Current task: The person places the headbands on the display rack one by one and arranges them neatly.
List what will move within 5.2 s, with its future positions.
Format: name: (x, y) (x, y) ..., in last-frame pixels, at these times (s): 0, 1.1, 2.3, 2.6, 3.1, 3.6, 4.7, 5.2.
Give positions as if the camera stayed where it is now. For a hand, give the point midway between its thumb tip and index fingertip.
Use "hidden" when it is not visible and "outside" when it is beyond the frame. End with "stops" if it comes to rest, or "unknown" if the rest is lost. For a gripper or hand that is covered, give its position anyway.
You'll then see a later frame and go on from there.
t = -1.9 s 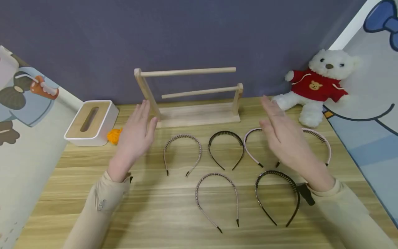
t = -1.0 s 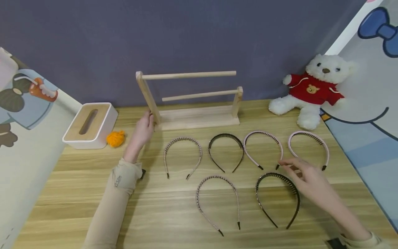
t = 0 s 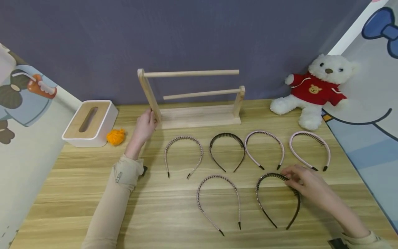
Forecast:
black rhinestone headband: (277, 175) (277, 167) (278, 130) (273, 116) (264, 92) (257, 73) (232, 58) (211, 60)
right hand: (286, 180) (296, 177) (287, 146) (279, 132) (267, 109) (259, 88) (234, 73) (214, 74)

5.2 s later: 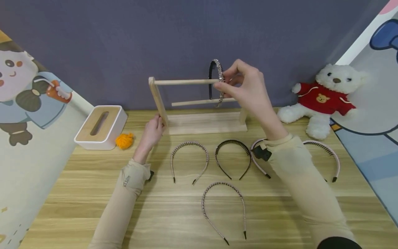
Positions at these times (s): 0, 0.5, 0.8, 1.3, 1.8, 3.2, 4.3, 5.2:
black rhinestone headband: (220, 68) (201, 69) (189, 70) (176, 71) (163, 75) (160, 84) stops
right hand: (221, 81) (202, 81) (190, 83) (176, 84) (163, 86) (160, 88) (207, 133) (224, 178)

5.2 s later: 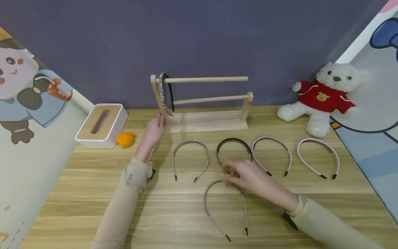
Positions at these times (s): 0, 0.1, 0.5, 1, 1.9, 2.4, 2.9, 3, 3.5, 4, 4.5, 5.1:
pink rhinestone headband: (223, 181) (223, 181) (223, 181) (223, 182) (224, 182) (223, 180) (223, 175) (223, 173) (231, 155) (239, 141) (248, 126) (259, 107)
right hand: (225, 176) (226, 178) (227, 182) (228, 184) (229, 185) (230, 183) (230, 178) (231, 177) (242, 161) (251, 149) (258, 140) (263, 122)

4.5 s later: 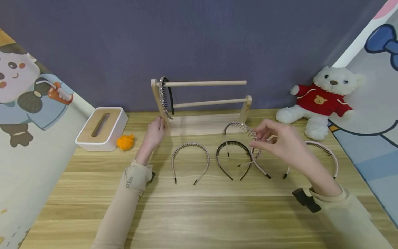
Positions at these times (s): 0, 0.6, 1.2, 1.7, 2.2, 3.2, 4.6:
pink rhinestone headband: (244, 127) (254, 109) (263, 91) (267, 82) (265, 75) (251, 70) (219, 65)
right hand: (255, 141) (260, 123) (268, 106) (270, 96) (268, 91) (253, 84) (221, 78)

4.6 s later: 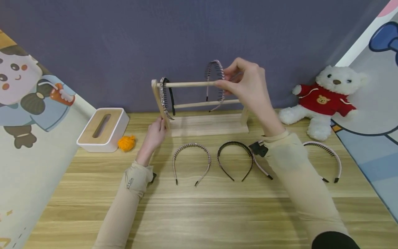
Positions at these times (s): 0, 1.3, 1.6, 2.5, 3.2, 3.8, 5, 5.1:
pink rhinestone headband: (220, 66) (190, 75) (187, 77) (182, 82) (184, 85) stops
right hand: (221, 78) (191, 87) (188, 89) (181, 90) (195, 83) (225, 86) (269, 102) (273, 103)

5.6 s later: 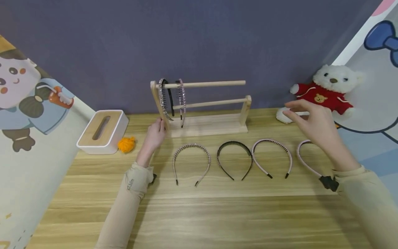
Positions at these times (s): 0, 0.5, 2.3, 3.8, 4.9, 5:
pale pink toothed headband: (308, 141) (308, 141) hidden (318, 138) (312, 123) (311, 122)
right hand: (289, 109) (306, 118) unknown

